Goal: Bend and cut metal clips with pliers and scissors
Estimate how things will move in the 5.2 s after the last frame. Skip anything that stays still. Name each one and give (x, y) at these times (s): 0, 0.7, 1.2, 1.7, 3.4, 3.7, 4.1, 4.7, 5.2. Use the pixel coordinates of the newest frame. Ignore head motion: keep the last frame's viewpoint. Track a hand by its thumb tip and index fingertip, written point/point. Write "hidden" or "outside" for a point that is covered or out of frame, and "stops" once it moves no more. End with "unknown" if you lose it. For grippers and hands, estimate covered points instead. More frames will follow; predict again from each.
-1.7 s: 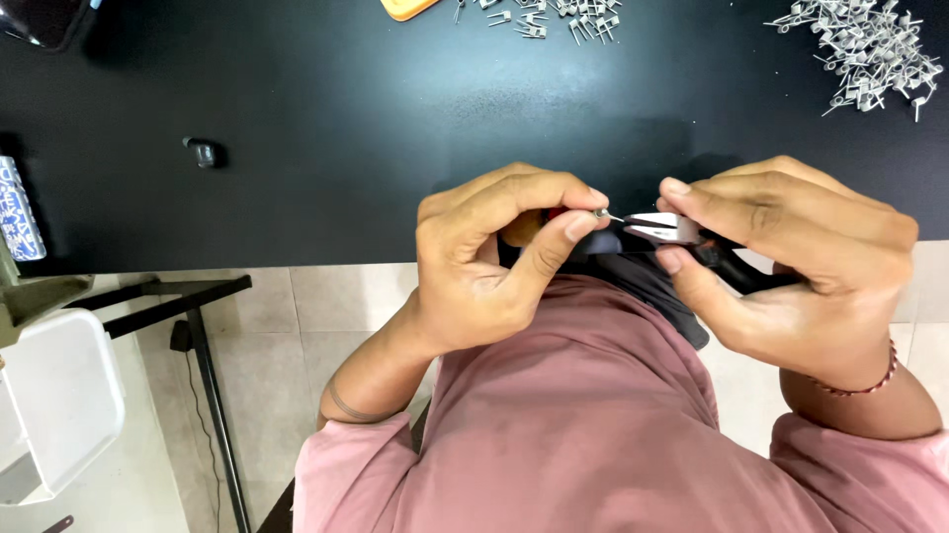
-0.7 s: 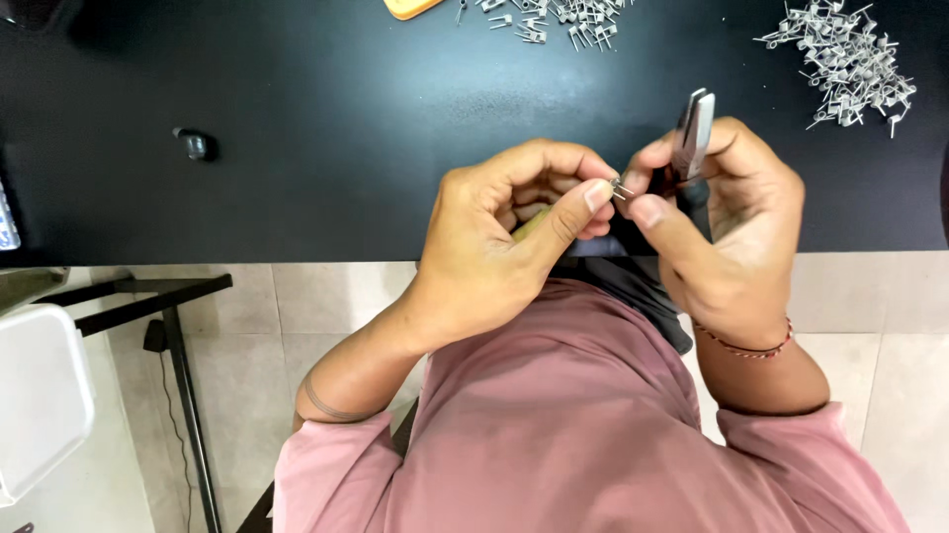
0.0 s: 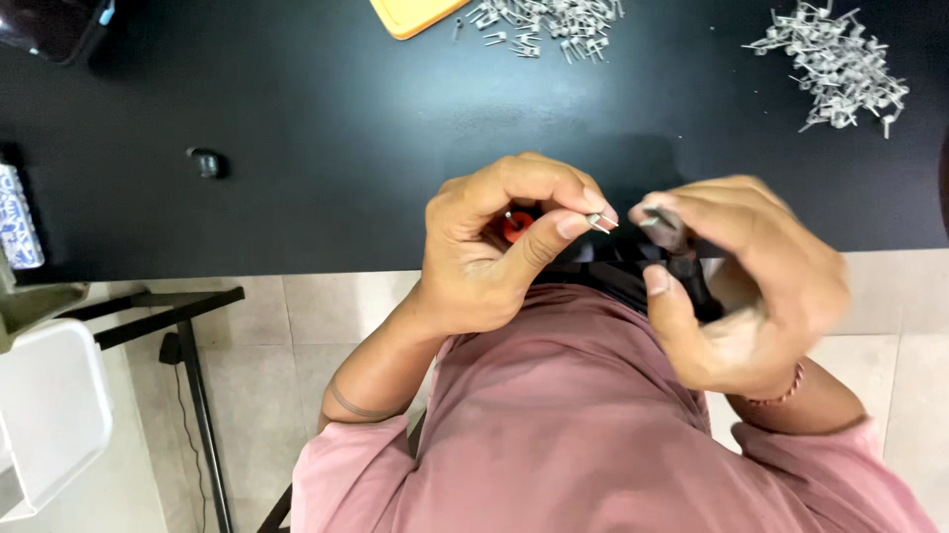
black-handled needle-nose pliers: (678, 252) (677, 256) (658, 262) (663, 261) (684, 166) stops
red-handled scissors: hidden hidden hidden hidden hidden (730, 278) (642, 277) (652, 268) (929, 240)
wooden-handled awl with red collar: (516, 227) (516, 221) (526, 225) (531, 222) (560, 253) (555, 251) (544, 242) (546, 232) (458, 143)
small metal spring clip: (599, 221) (597, 212) (609, 217) (614, 218) (626, 225) (620, 216) (617, 203) (619, 195) (625, 52)
left hand: (584, 214)/(584, 210) (579, 208)/(579, 199) (593, 216)/(593, 208) (593, 212)/(604, 204) (608, 229)/(609, 226) (604, 224)/(605, 221) (598, 213)/(593, 210) (602, 199)/(598, 199) (492, 118)/(468, 48)
right hand: (652, 256)/(661, 208) (668, 227)/(671, 204) (651, 222)/(656, 213) (661, 226)/(669, 215) unknown

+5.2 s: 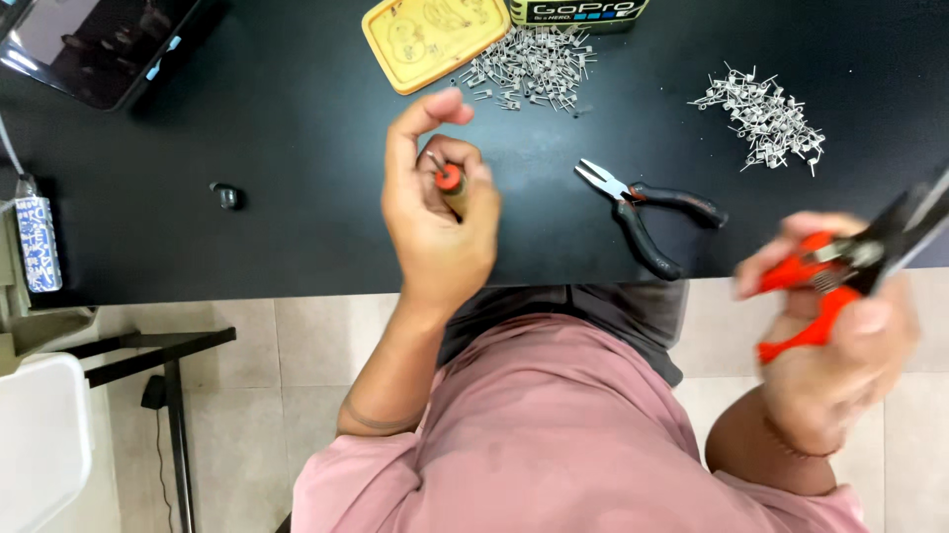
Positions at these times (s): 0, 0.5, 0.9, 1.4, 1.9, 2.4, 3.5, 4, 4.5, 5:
black-handled needle-nose pliers: (636, 204) (636, 204) (656, 196) (872, 174) (872, 173) (879, 190) (806, 265) (754, 285) (663, 250) (643, 237)
red-handled scissors: (842, 264) (928, 177) outside outside outside outside outside outside outside hidden
wooden-handled awl with red collar: (451, 184) (520, 207) (518, 213) (515, 221) (531, 225) (531, 229) (603, 289) (566, 268) (527, 244) (530, 238)
small metal spring clip: hidden hidden hidden hidden (834, 152) (829, 170) (716, 229) (670, 232) (591, 198) (593, 182)
left hand: (479, 164)/(459, 109) (521, 200)/(565, 148) (535, 169)/(587, 85) (553, 215)/(558, 172) (567, 223)/(575, 175) (569, 226)/(576, 185) (636, 280)/(655, 255) (640, 257)/(661, 234) (583, 224)/(590, 189) (575, 205)/(580, 176)
right hand: (856, 304)/(799, 235) (873, 177)/outside (634, 250)/(661, 181) (837, 164)/(848, 170) (844, 156)/(852, 167) (841, 172)/(834, 183) (710, 232)/(734, 236) (659, 234)/(687, 238) (640, 249)/(647, 204) (624, 235)/(629, 197)

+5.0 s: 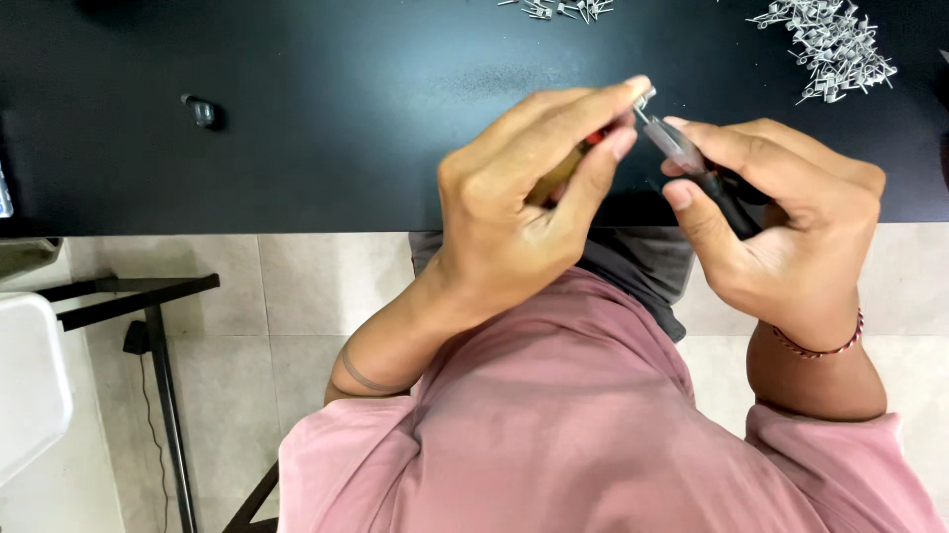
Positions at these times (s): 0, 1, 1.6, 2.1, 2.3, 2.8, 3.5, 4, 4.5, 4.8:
black-handled needle-nose pliers: (700, 170) (691, 166) (691, 170) (686, 176) (686, 173) (676, 181) (719, 217) (715, 219) stops
wooden-handled awl with red collar: (564, 169) (551, 151) (571, 158) (569, 199) (543, 184) hidden hidden (579, 207) (569, 222) (564, 231)
small metal spring clip: (641, 104) (625, 106) (633, 115) (626, 130) (626, 128) (617, 142) (632, 176) (631, 190) (626, 206) (625, 177)
left hand: (620, 130)/(635, 90) (609, 134)/(617, 95) (618, 137)/(618, 104) (593, 149)/(625, 129) (597, 140)/(631, 108) (600, 143)/(624, 136) (607, 183)/(615, 161) (619, 192)/(610, 173) (612, 208)/(614, 203) (600, 184)/(605, 164)
right hand: (666, 172)/(676, 128) (659, 165)/(664, 133) (657, 166)/(664, 138) (649, 172)/(655, 146) (651, 171)/(657, 144) (642, 178)/(644, 156) (679, 209)/(703, 165) (675, 205)/(700, 171) (661, 212)/(673, 174) (663, 220)/(672, 171)

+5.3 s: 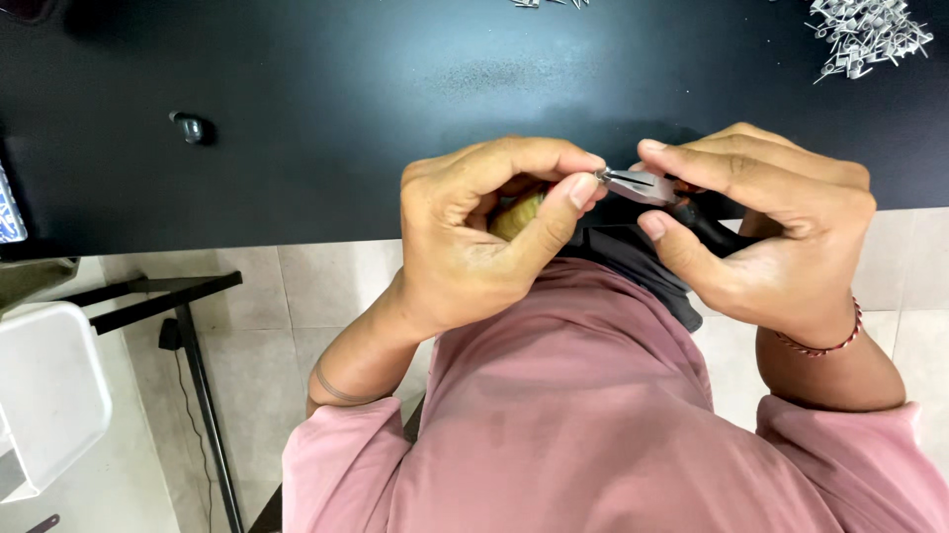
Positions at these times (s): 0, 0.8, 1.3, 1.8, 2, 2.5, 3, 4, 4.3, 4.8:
black-handled needle-nose pliers: (679, 198) (678, 150) (678, 155) (661, 231) (655, 233) (652, 228) (643, 239) (648, 235) (680, 230) (805, 151)
wooden-handled awl with red collar: (522, 213) (518, 200) (511, 192) (506, 181) (511, 181) (511, 179) (505, 176) (522, 177) (516, 168) (483, 102)
left hand: (589, 180)/(591, 167) (591, 163)/(599, 163) (603, 181)/(611, 150) (575, 176)/(587, 167) (578, 178)/(590, 166) (580, 174)/(590, 167) (572, 165)/(580, 158) (584, 170)/(600, 166) (580, 162)/(597, 158) (517, 84)/outside
right hand: (634, 201)/(652, 155) (642, 181)/(650, 137) (629, 183)/(649, 148) (635, 234)/(651, 180) (627, 210)/(660, 181) (641, 202)/(651, 179) (624, 219)/(644, 185) (634, 212)/(657, 180) (649, 218)/(705, 176) (769, 162)/(837, 111)

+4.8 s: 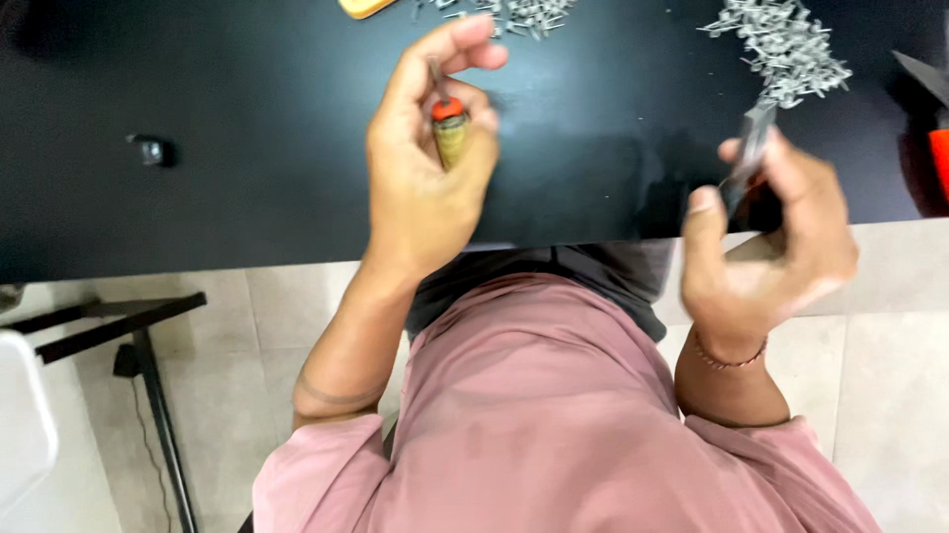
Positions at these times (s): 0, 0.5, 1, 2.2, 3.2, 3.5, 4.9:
black-handled needle-nose pliers: (741, 175) (817, 134) (787, 168) (646, 189) (653, 192) (656, 186) (657, 195)
wooden-handled awl with red collar: (449, 129) (482, 158) (544, 219) (517, 186) (525, 196) (539, 164) (519, 202)
small metal spring clip: hidden hidden (717, 139) (586, 133) (584, 132) (588, 129) (594, 156)
left hand: (481, 112)/(482, 32) (530, 150)/(526, 91) (593, 199)/(624, 143) (569, 156)/(579, 121) (549, 147)/(581, 128) (573, 148)/(574, 122) (568, 171)/(603, 138)
right hand: (712, 184)/(766, 140) (789, 114)/(796, 140) (722, 130)/(727, 138) (611, 191)/(620, 140) (625, 195)/(622, 153) (627, 190)/(623, 149) (623, 197)/(621, 160)

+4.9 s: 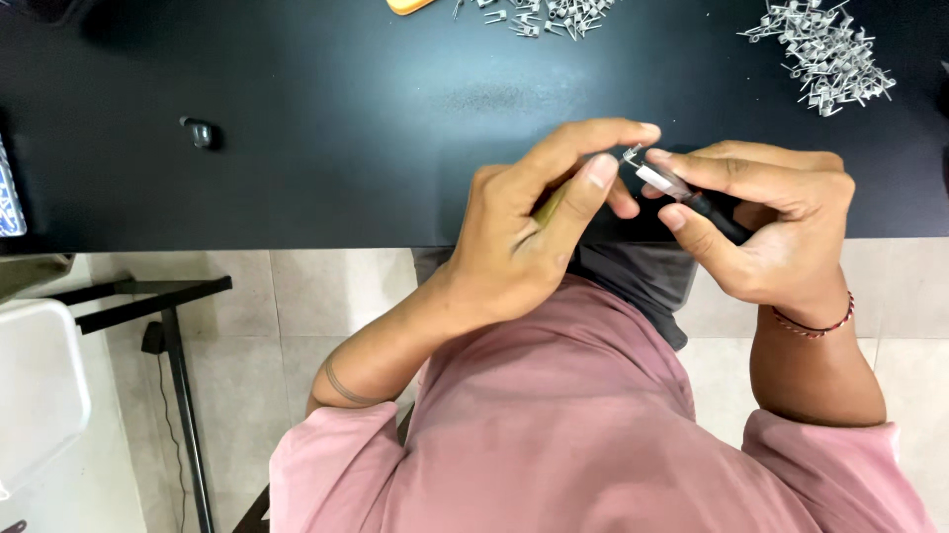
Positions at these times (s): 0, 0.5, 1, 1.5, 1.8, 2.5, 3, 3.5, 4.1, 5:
black-handled needle-nose pliers: (692, 198) (679, 204) (705, 233) (713, 236) (707, 229) (703, 223) (677, 211) (676, 217) (683, 199) (671, 207)
wooden-handled awl with red collar: (555, 197) (545, 195) (553, 209) (563, 225) (564, 222) (549, 267) (524, 215) (530, 216) (522, 208) (521, 206)
small metal spring clip: (632, 155) (620, 163) (627, 181) (631, 194) (627, 197) (614, 215) (598, 186) (607, 191) (603, 174) (614, 202)
left hand: (607, 168)/(643, 137) (606, 166)/(627, 155) (600, 176)/(615, 157) (614, 198)/(614, 184) (614, 202)/(609, 180) (591, 213)/(601, 197) (585, 186)/(589, 175) (595, 194)/(599, 182) (587, 180)/(598, 171) (598, 196)/(606, 190)
right hand: (657, 199)/(657, 162) (647, 205)/(646, 167) (667, 227)/(686, 176) (677, 219)/(703, 185) (673, 211)/(692, 180) (659, 231)/(662, 185) (641, 213)/(655, 171) (638, 215)/(653, 176) (659, 209)/(655, 168) (631, 231)/(649, 182)

